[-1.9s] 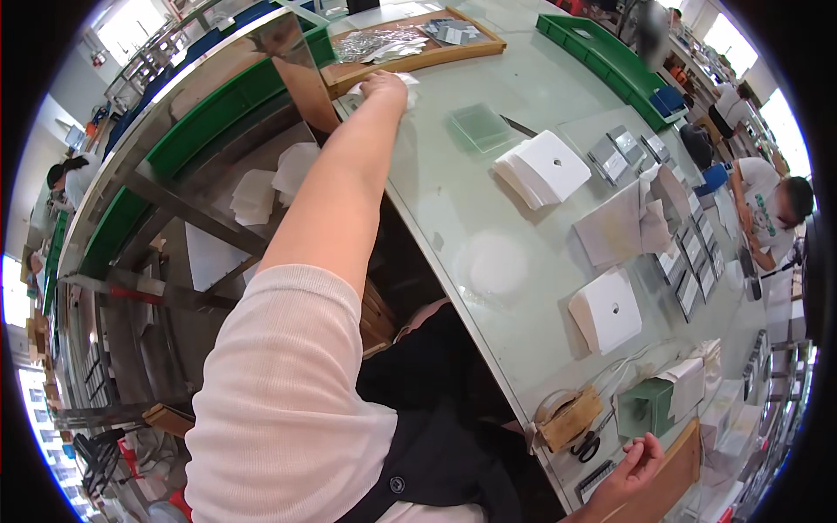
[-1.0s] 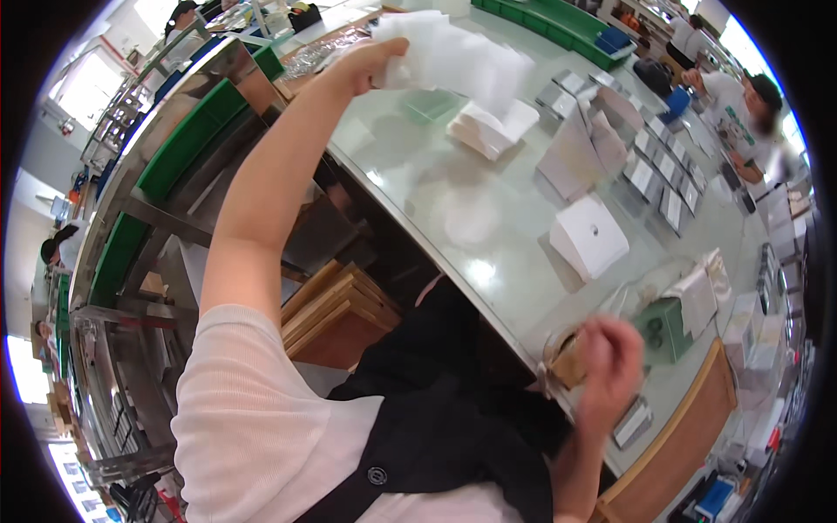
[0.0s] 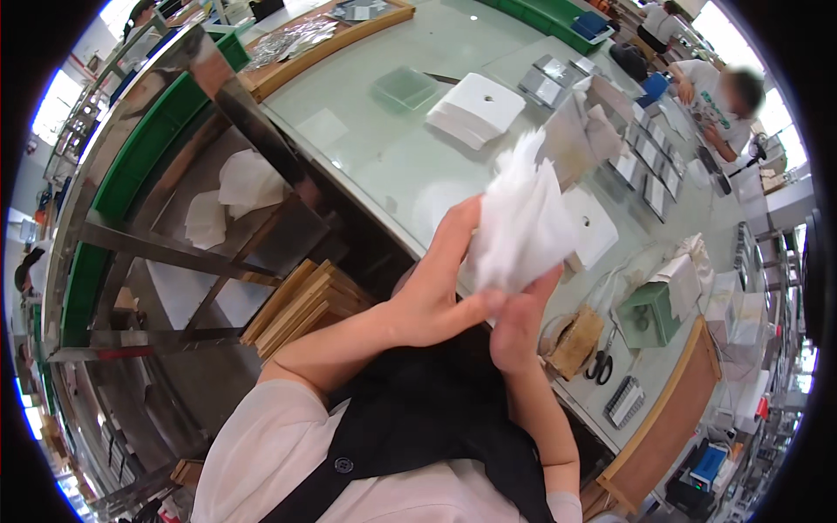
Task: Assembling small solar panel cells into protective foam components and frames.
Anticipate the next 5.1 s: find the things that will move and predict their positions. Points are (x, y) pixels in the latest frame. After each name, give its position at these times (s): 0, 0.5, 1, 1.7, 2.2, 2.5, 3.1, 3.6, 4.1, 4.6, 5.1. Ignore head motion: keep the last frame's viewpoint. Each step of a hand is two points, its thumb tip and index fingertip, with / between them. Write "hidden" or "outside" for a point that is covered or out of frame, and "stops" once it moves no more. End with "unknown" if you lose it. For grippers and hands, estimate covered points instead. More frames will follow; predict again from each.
thick stack of white foam sheets: (523, 222) (586, 318) (472, 295) (514, 329) (560, 333) (550, 341) (580, 335) (587, 348) (589, 362) (590, 353) (609, 358)
left hand: (498, 292)/(492, 202) (523, 350)/(542, 342) (484, 288)/(497, 261) (482, 295)/(494, 292) (540, 327)/(546, 300) (527, 362)/(525, 329) (536, 413)/(560, 345) (551, 390)/(577, 311) (534, 421)/(566, 370) (541, 436)/(560, 389) (564, 431)/(605, 376)
right hand: (532, 296)/(547, 219) (584, 414)/(567, 300) (485, 371)/(513, 292) (531, 317)/(529, 313) (556, 353)/(571, 341) (565, 331)/(560, 325) (588, 352)/(596, 342) (578, 393)/(587, 364) (592, 360)/(601, 354) (594, 364)/(604, 342) (555, 360)/(592, 343)

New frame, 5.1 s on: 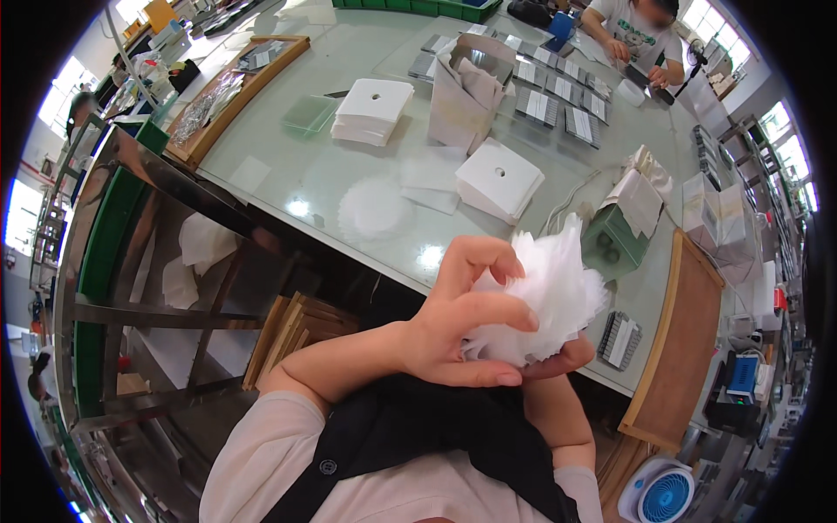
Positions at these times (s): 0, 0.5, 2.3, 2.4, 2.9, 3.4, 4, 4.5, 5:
thick stack of white foam sheets: (543, 294) (536, 305) (542, 307) (535, 303) (485, 260) (484, 269) (492, 292) (515, 293) (527, 299)
left hand: (512, 384)/(530, 312) (457, 396)/(510, 304) (492, 364)/(508, 345) (489, 357)/(516, 335) (448, 252)/(462, 226) (428, 283)/(451, 242) (463, 330)/(477, 266) (459, 302)/(489, 264) (475, 347)/(475, 323)
right hand: (492, 315)/(526, 285) (534, 311)/(523, 277) (563, 315)/(546, 291) (574, 347)/(566, 315) (466, 306)/(471, 310) (458, 319)/(474, 318) (473, 327)/(488, 328) (488, 330)/(508, 321) (545, 302)/(547, 268)

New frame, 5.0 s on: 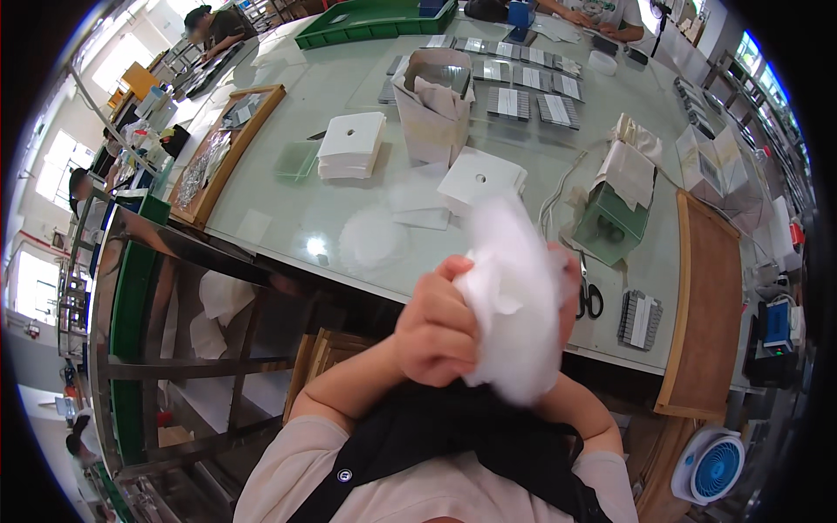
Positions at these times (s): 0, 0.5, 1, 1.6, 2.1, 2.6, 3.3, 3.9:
thick stack of white foam sheets: (513, 301) (507, 278) (510, 264) (517, 269) (452, 237) (451, 244) (511, 262) (531, 279)
left hand: (463, 357)/(462, 333) (482, 361)/(475, 294) (458, 323)/(452, 277) (498, 311)/(488, 297) (398, 227)/(459, 207) (404, 233)/(431, 226) (454, 276)/(459, 246) (472, 300)/(483, 274)
right hand: (533, 300)/(533, 264) (503, 330)/(547, 293) (495, 330)/(495, 278) (565, 280)/(547, 246) (477, 280)/(475, 240) (461, 255)/(476, 242) (517, 257)/(537, 211) (529, 249)/(504, 222)

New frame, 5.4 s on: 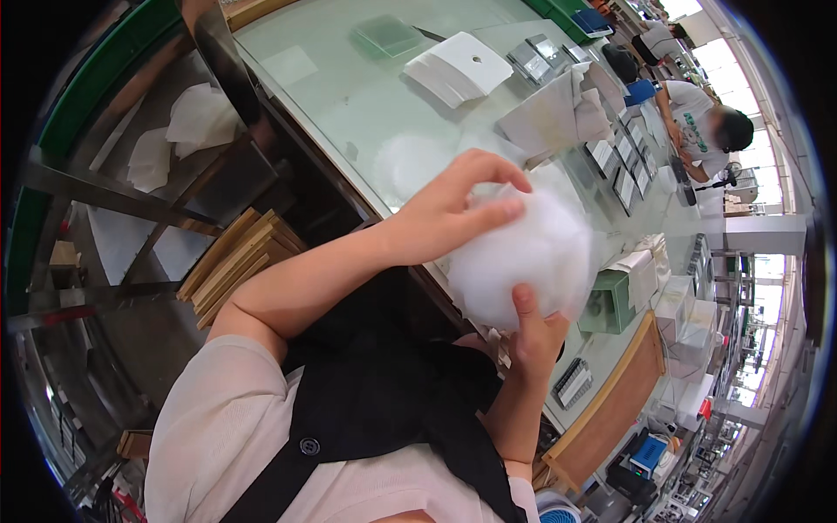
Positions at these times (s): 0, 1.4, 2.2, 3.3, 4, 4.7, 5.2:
thick stack of white foam sheets: (521, 255) (528, 231) (546, 212) (533, 273) (522, 237) (431, 156) (435, 160)
left hand: (505, 200)/(515, 180) (478, 162)/(550, 193) (516, 271)/(537, 189) (487, 125)/(532, 143) (497, 190)/(526, 171) (444, 126)/(454, 101) (444, 164)/(467, 154)
right hand: (524, 285)/(547, 250) (557, 252)/(573, 229) (516, 325)/(557, 231) (583, 281)/(563, 248) (564, 242)/(590, 222) (459, 214)/(447, 202) (474, 291)/(459, 276)

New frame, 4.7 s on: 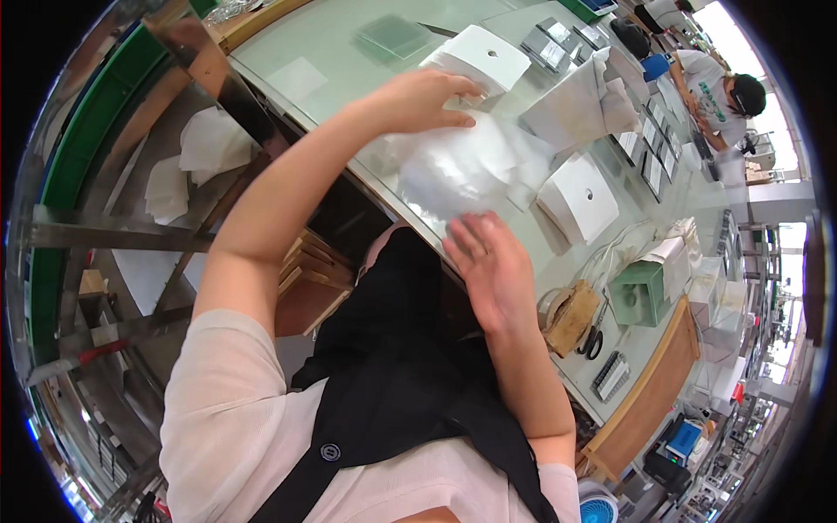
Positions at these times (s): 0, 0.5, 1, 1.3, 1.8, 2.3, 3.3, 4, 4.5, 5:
thin stack of white foam sheets: (526, 163) (526, 163) (526, 163) (526, 163) (530, 154) (550, 98) (433, 361) (503, 297) (499, 291) (530, 298)
left hand: (466, 127)/(473, 98) (471, 169)/(493, 156) (479, 192)/(495, 163) (520, 143)/(512, 126) (525, 157)/(532, 127) (560, 99)/(544, 78) (429, 320)/(449, 316) (505, 305)/(513, 273) (499, 289)/(508, 259) (512, 341)/(528, 317)
right hand: (492, 220)/(477, 206) (513, 301)/(497, 287) (607, 262)/(599, 248) (489, 245)/(493, 213) (441, 226)/(456, 185) (471, 251)/(487, 212) (478, 427)/(470, 399) (593, 362)/(621, 306) (630, 360)/(663, 307) (582, 341)/(537, 284)

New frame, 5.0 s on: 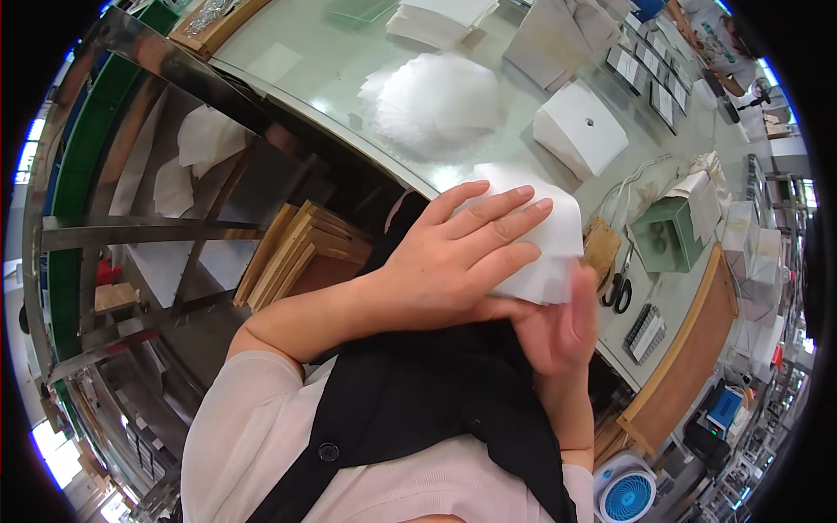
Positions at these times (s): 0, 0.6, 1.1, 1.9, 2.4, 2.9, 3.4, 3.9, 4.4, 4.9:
thin stack of white foam sheets: (530, 235) (518, 246) (527, 245) (511, 242) (525, 230) (506, 231) (493, 226) (479, 209) (501, 201) (446, 100)
left hand: (514, 286)/(525, 254) (470, 249)/(506, 248) (524, 233)/(532, 212) (493, 223)/(503, 208) (491, 267)/(497, 240) (481, 218)/(505, 195) (473, 226)/(495, 205) (454, 190)/(494, 174) (453, 177)/(477, 155) (428, 60)/(412, 35)
right hand: (593, 279)/(537, 220) (557, 263)/(543, 229) (552, 264)/(539, 230) (540, 261)/(527, 225) (562, 261)/(535, 220) (521, 253)/(527, 234) (503, 243)/(516, 235) (493, 228)/(582, 191) (509, 208)/(556, 166) (491, 231)/(500, 201)

